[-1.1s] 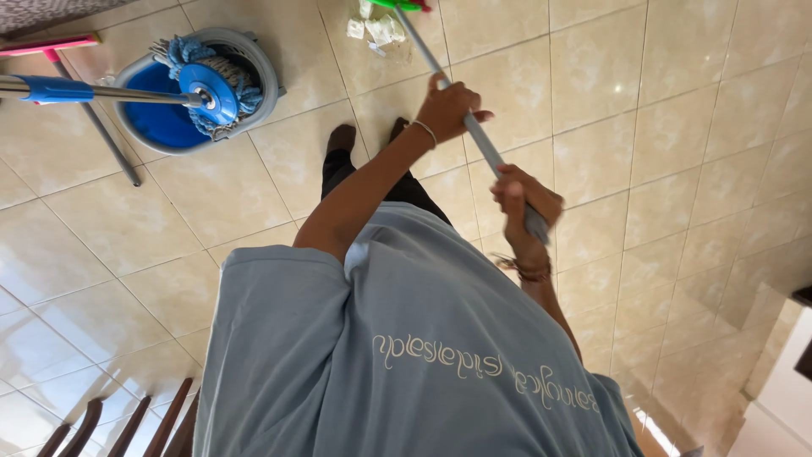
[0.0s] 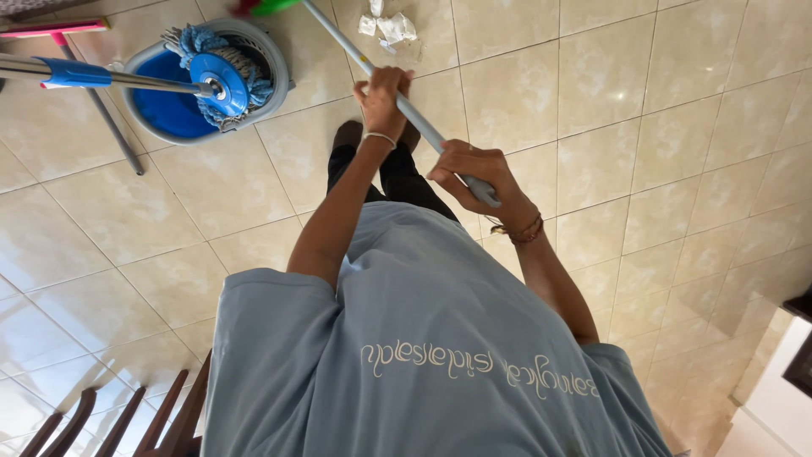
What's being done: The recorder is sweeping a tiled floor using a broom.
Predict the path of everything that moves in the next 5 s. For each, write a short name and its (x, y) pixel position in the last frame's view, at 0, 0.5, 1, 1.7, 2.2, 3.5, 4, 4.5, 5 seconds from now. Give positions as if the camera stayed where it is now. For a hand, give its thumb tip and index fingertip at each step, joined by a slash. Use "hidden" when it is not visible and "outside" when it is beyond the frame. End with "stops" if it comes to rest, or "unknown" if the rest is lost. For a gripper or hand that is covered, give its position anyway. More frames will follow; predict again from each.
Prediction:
broom with gray handle and green head: (391, 96) (439, 100) (527, 139) (501, 90) (527, 128) (441, 145) (271, 64) (273, 65) (343, 70)
pile of crumpled white paper: (387, 27) (387, 27) (393, 24) (387, 20) (366, 12) stops
left hand: (409, 72)/(402, 82) (460, 82)/(450, 92) (537, 123)/(537, 118) (517, 71)/(521, 64) (553, 108)/(553, 95) (459, 125)/(464, 99) (305, 29)/(297, 6) (312, 51)/(308, 39) (368, 73)/(373, 73)
right hand: (432, 177)/(438, 174) (476, 186)/(481, 190) (644, 250)/(608, 235) (570, 118)/(552, 134) (670, 213)/(635, 208) (579, 289)/(572, 240) (344, 136)/(360, 140) (329, 131)/(342, 133) (400, 159)/(411, 170)

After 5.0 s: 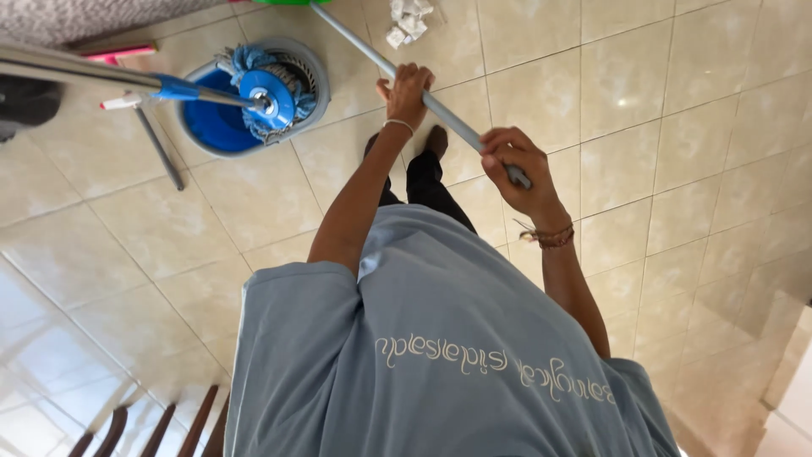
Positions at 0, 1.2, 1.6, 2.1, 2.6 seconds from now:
broom with gray handle and green head: (412, 86) (485, 159) (512, 173) (508, 174) (500, 182)
left hand: (422, 90)/(428, 89) (502, 160)/(492, 148) (519, 172)/(513, 166) (517, 171)/(510, 166) (515, 175)/(516, 169)
right hand: (482, 164)/(490, 174) (598, 240)/(569, 241) (640, 258)/(610, 260) (615, 251)/(595, 263) (598, 257)/(582, 266)

